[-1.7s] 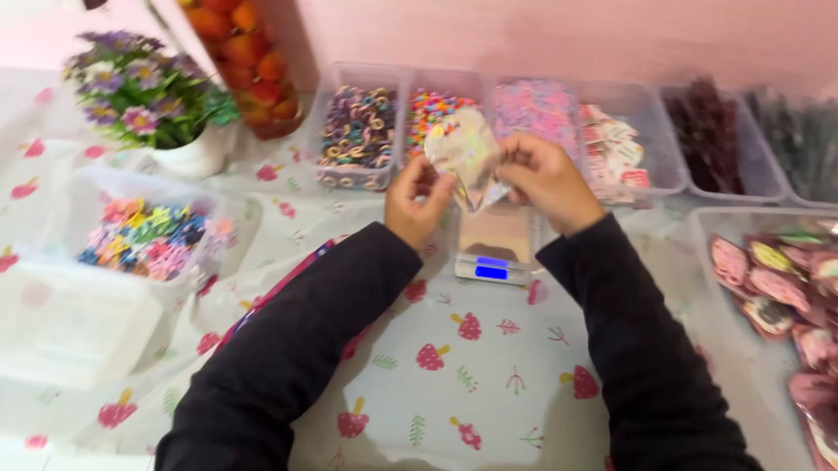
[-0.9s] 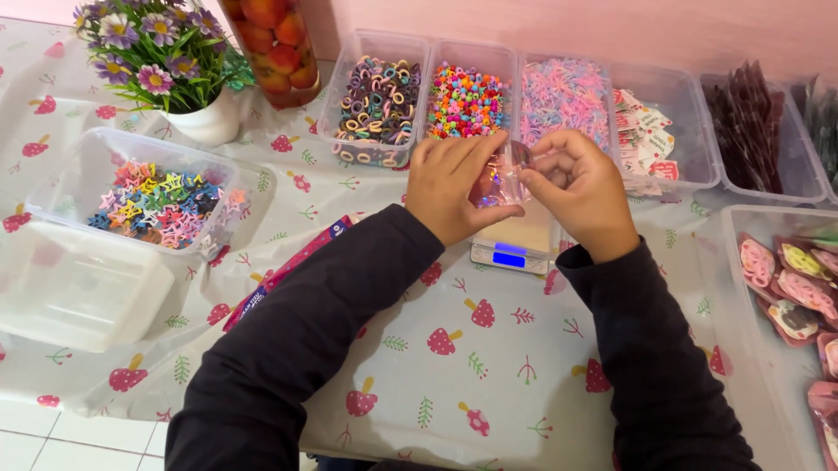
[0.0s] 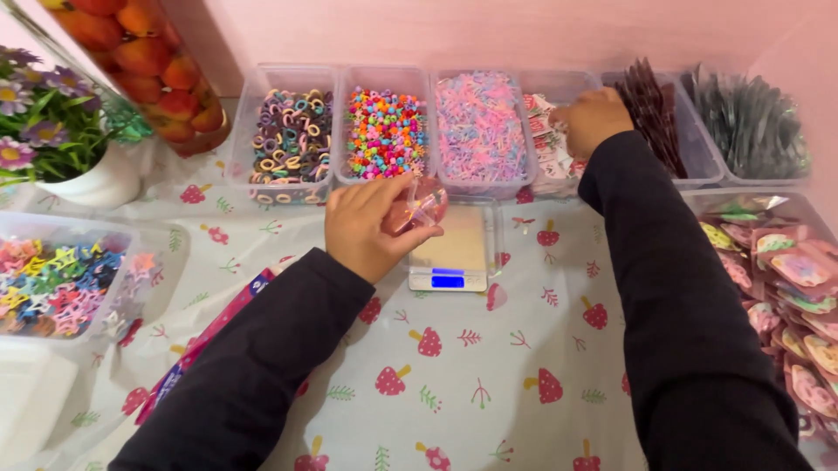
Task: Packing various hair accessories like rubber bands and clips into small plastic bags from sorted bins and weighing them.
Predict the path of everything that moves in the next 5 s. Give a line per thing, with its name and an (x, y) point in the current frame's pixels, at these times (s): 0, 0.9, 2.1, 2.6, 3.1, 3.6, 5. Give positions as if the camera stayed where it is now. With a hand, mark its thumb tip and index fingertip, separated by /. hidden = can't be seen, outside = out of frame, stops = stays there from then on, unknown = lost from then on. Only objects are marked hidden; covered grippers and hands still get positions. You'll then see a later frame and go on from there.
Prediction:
small clear pink plastic bag: (416, 207) (418, 208) (414, 213) (417, 221) (408, 217) (404, 196) (391, 183)
white thank-you card: hidden hidden (456, 180) (448, 199) (420, 199) (391, 211) (378, 201)
left hand: (442, 234)/(414, 180) (439, 232)/(416, 177) (442, 233)/(413, 176) (449, 238)/(423, 177) (440, 229)/(409, 168) (436, 219)/(399, 161) (419, 202)/(378, 157)
right hand: (586, 139)/(550, 127) (569, 157)/(566, 144) (470, 179)/(476, 159) (452, 180)/(458, 170) (433, 194)/(444, 189) (439, 203)/(426, 188) (421, 335)/(419, 282)

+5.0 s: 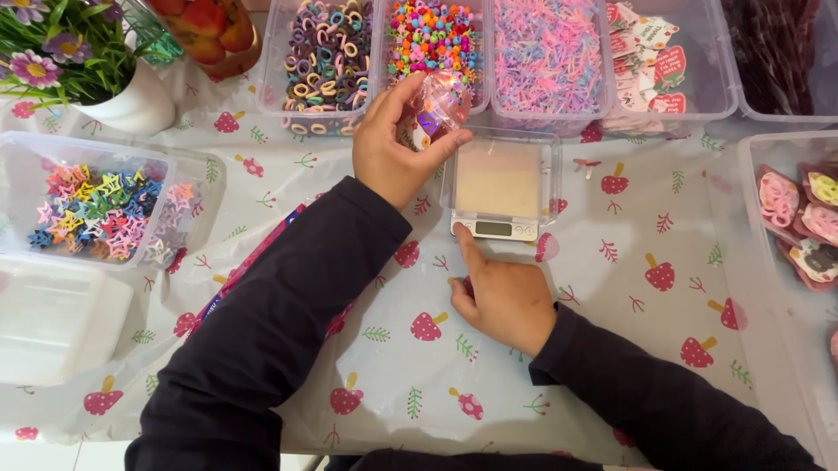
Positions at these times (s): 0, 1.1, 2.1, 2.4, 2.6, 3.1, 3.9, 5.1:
small clear pink plastic bag: (435, 110) (432, 108) (420, 101) stops
left hand: (466, 135)/(421, 77) (463, 132)/(419, 76) (448, 119)/(409, 71) (450, 120)/(409, 72) (450, 122)/(410, 72) (458, 127)/(410, 73) (459, 126)/(411, 72) (447, 121)/(407, 72)
right hand: (459, 282)/(459, 226) (622, 129)/(630, 161) (646, 138)/(652, 170) (648, 141)/(653, 172) (645, 141)/(652, 172) (641, 139)/(641, 162) (639, 137)/(641, 161) (555, 51)/(563, 62)

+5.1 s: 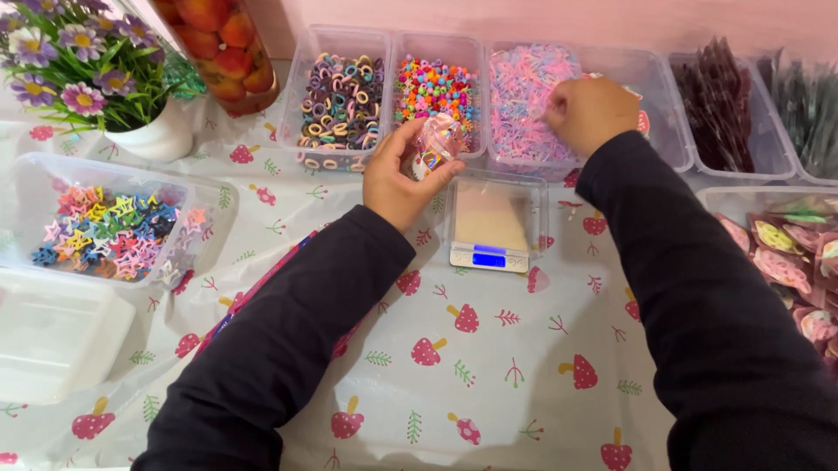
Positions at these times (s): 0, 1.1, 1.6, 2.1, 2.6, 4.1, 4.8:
right hand: (548, 111)/(555, 120) (573, 176)/(557, 174) (591, 198)/(580, 190) (594, 162)/(587, 161) (509, 124)/(516, 100) (600, 186)/(588, 181) (591, 184)/(581, 184)

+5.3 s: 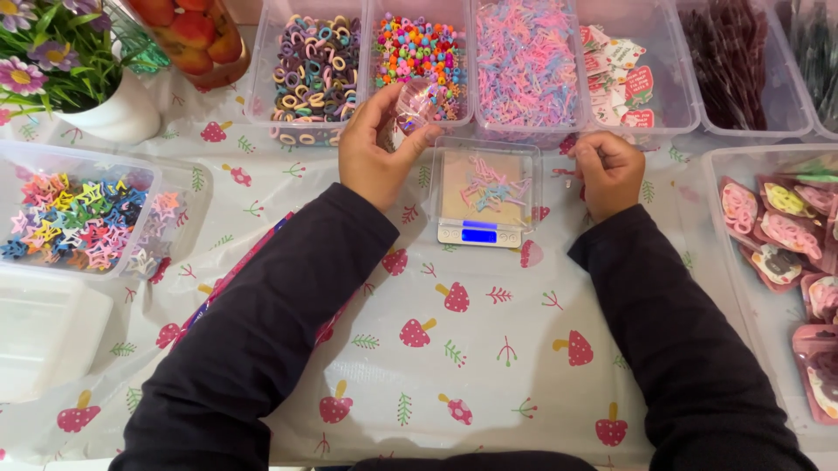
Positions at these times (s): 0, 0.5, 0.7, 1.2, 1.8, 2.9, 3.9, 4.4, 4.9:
right hand: (584, 146)/(573, 157) (532, 60)/(532, 59) (504, 79)/(509, 65) (528, 38)/(527, 35) (495, 160)/(485, 146) (576, 171)/(565, 165) (553, 68)/(548, 61) (519, 144)/(513, 137) (572, 170)/(565, 188)

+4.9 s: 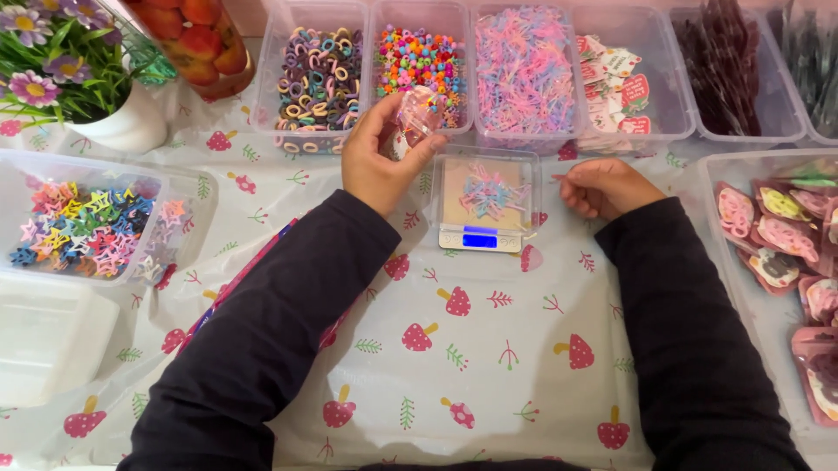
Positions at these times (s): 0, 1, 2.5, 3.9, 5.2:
small clear pink plastic bag: (415, 122) (431, 130) (468, 180) (467, 171) (473, 171)
bunch of pastel rubber bands: (491, 194) (491, 194) (493, 172) hidden hidden
left hand: (445, 144)/(403, 96) (455, 159)/(420, 101) (477, 202)/(471, 146) (481, 194)/(468, 133) (488, 198)/(473, 135)
right hand: (572, 177)/(565, 194) (568, 180)/(568, 199) (488, 178)/(483, 158) (512, 179)/(491, 97) (513, 190)/(485, 108)

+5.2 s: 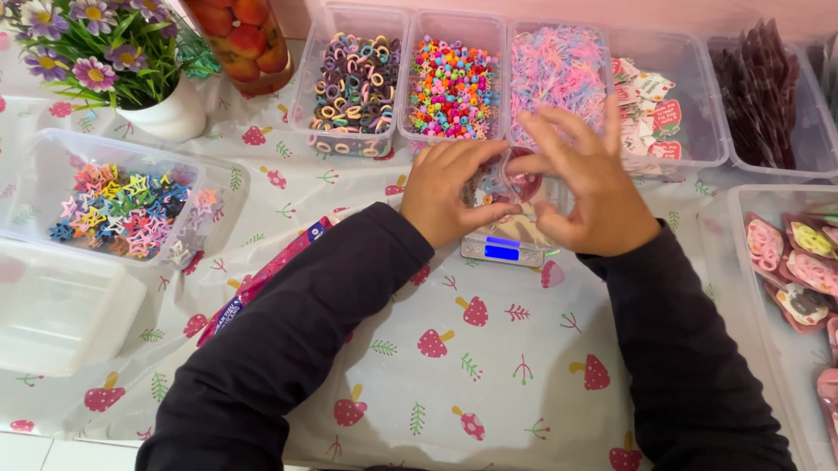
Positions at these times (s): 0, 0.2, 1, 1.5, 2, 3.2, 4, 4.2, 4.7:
small clear pink plastic bag: (504, 182) (497, 189) (495, 196) (501, 188) (501, 193) (469, 141) stops
bunch of pastel rubber bands: hidden hidden hidden hidden hidden (507, 205) (522, 214) (517, 212) (516, 210)
left hand: (516, 209)/(506, 147) (516, 214)/(501, 151) (519, 218)/(510, 161) (522, 217)/(510, 154) (517, 215)/(504, 153) (494, 170)/(461, 111) stops
right hand: (543, 203)/(524, 121) (520, 225)/(494, 142) (512, 229)/(486, 148) (533, 212)/(506, 140) (516, 223)/(495, 147) (500, 214)/(490, 199) (545, 244)/(516, 199) (528, 221)/(516, 198) (549, 207)/(537, 186)

